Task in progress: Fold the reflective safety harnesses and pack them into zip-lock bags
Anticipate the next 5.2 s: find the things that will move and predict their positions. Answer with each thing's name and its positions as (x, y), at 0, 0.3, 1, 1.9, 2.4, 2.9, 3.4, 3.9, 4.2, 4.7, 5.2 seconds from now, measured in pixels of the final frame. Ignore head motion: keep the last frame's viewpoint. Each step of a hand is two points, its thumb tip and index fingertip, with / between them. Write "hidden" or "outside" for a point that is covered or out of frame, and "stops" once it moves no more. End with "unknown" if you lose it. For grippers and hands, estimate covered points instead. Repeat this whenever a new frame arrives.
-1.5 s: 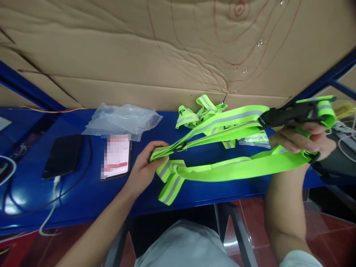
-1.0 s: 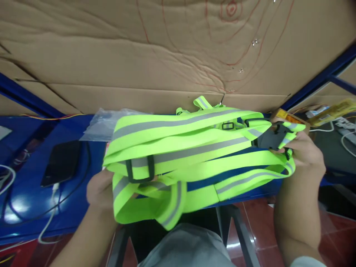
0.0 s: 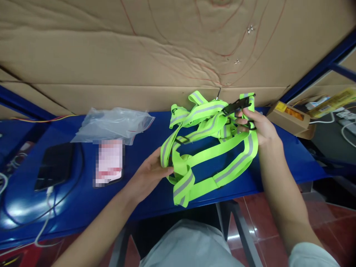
neon green reflective harness with black buckle: (209, 147) (206, 147) (202, 130) (182, 138) (181, 145) (183, 135) (183, 142) (176, 137) (174, 141) (169, 144) (161, 143)
left hand: (175, 168)/(175, 149) (180, 155)/(177, 138) (189, 111)/(177, 70) (163, 117)/(174, 109) (167, 116)/(174, 120) (140, 100)/(190, 105) (170, 100)/(174, 97) unknown
right hand: (241, 111)/(241, 114) (237, 122)/(234, 122) (226, 73)/(219, 96) (199, 107)/(191, 95) (198, 107)/(195, 117) (197, 80)/(202, 94) (211, 56)/(190, 86) (194, 97)/(185, 107) (191, 72)/(174, 89) (177, 91)/(166, 108) (194, 82)/(175, 116)

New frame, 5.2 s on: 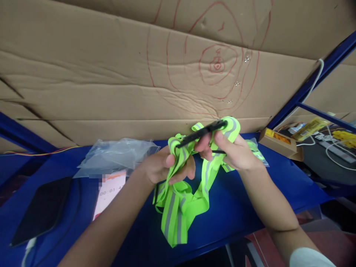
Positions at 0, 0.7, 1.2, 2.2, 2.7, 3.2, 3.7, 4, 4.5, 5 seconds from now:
neon green reflective harness with black buckle: (189, 178) (193, 170) (187, 164) (181, 163) (192, 161) (187, 154) (192, 160) (193, 155) (185, 157) (168, 137)
left hand: (175, 158)/(199, 159) (202, 142)/(200, 163) (203, 146)/(200, 136) (192, 137)/(193, 137) (190, 131)/(202, 136) (186, 137)/(191, 125) (198, 154)/(195, 128) (195, 148)/(198, 132) (186, 138)/(188, 124) (152, 118)/(160, 117)
right hand: (216, 131)/(197, 153) (205, 134)/(199, 143) (194, 135)/(191, 136) (201, 158)/(184, 131) (195, 135)/(195, 121) (199, 149)/(183, 127) (196, 141)/(191, 126) (194, 151)/(192, 125) (200, 141)/(185, 144) (172, 155)/(172, 149)

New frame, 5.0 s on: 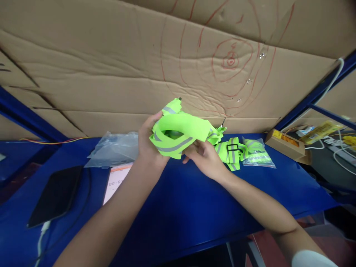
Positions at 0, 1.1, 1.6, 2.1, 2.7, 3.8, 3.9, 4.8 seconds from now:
neon green reflective harness with black buckle: (179, 132) (173, 120) (188, 125) (164, 109) (168, 115) (144, 109) (151, 113) (202, 137)
left hand: (164, 112)/(173, 112) (168, 106)/(164, 102) (194, 129)/(174, 108) (167, 104)/(146, 87) (169, 109)/(151, 96) (142, 93)/(154, 91) unknown
right hand: (183, 150)/(183, 145) (189, 139)/(189, 135) (194, 132)/(187, 136) (196, 148)/(192, 136) (211, 132)/(196, 129) (204, 123)/(193, 128) (201, 129)/(188, 131) (208, 127)/(203, 133)

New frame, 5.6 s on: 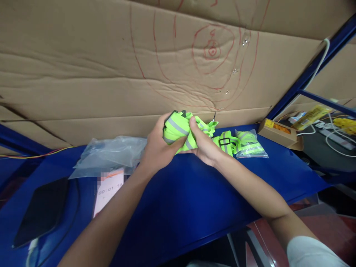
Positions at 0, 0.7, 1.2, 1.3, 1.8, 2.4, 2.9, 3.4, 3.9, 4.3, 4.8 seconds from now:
neon green reflective harness with black buckle: (180, 132) (191, 133) (196, 156) (197, 156) (199, 159) (195, 162) (198, 166) (196, 170) (192, 175) (182, 186) (175, 202)
clear zip-lock bag: (116, 154) (116, 154) (147, 154) (165, 168) (179, 175) (168, 176) (168, 182) (163, 196) (169, 206) (168, 206) (171, 201)
left hand: (186, 136)/(177, 113) (184, 134)/(190, 125) (164, 157)/(162, 151) (184, 163)/(180, 152) (194, 183)/(183, 157) (188, 183)/(177, 160) (185, 181)/(176, 162) (184, 181)/(179, 167) (194, 183)/(187, 172) (188, 173)/(185, 161) (187, 173)/(180, 159)

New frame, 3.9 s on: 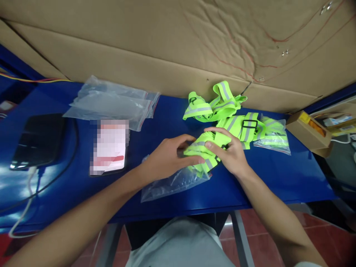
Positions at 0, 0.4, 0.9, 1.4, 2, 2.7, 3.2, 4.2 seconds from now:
neon green reflective harness with black buckle: (205, 151) (192, 160) (182, 174) (190, 180) (187, 172) (183, 170) (184, 173) (185, 186)
clear zip-lock bag: (175, 177) (177, 178) (180, 173) (191, 177) (186, 166) (185, 165) (186, 169) (186, 183)
left hand: (207, 160)/(198, 146) (202, 148)/(198, 133) (203, 148)/(194, 129) (195, 150)/(197, 148) (182, 139)/(192, 146) (181, 136)/(187, 140) (178, 138)/(184, 141) (192, 153)/(190, 155)
right hand: (203, 144)/(204, 133) (204, 147)/(190, 139) (191, 173)/(185, 158) (207, 152)/(211, 161) (211, 149)/(217, 144) (208, 144)/(213, 148) (204, 147)/(207, 150) (191, 156)/(194, 158)

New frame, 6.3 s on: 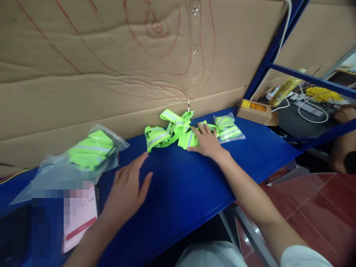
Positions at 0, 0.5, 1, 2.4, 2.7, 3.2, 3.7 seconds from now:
neon green reflective harness with black buckle: (197, 136) (183, 162) (142, 170) (168, 198) (168, 198) (173, 209) (171, 215)
left hand: (148, 174)/(145, 155) (166, 186)/(157, 161) (136, 168)/(134, 162) (149, 182)/(148, 171) (147, 182)/(146, 174) (149, 185)/(153, 181) (150, 183)/(155, 185)
right hand: (190, 149)/(190, 128) (170, 166)/(172, 159) (151, 182)/(144, 166) (153, 172)/(154, 159) (155, 170)/(152, 150) (155, 181)/(149, 178) (154, 185)/(147, 183)

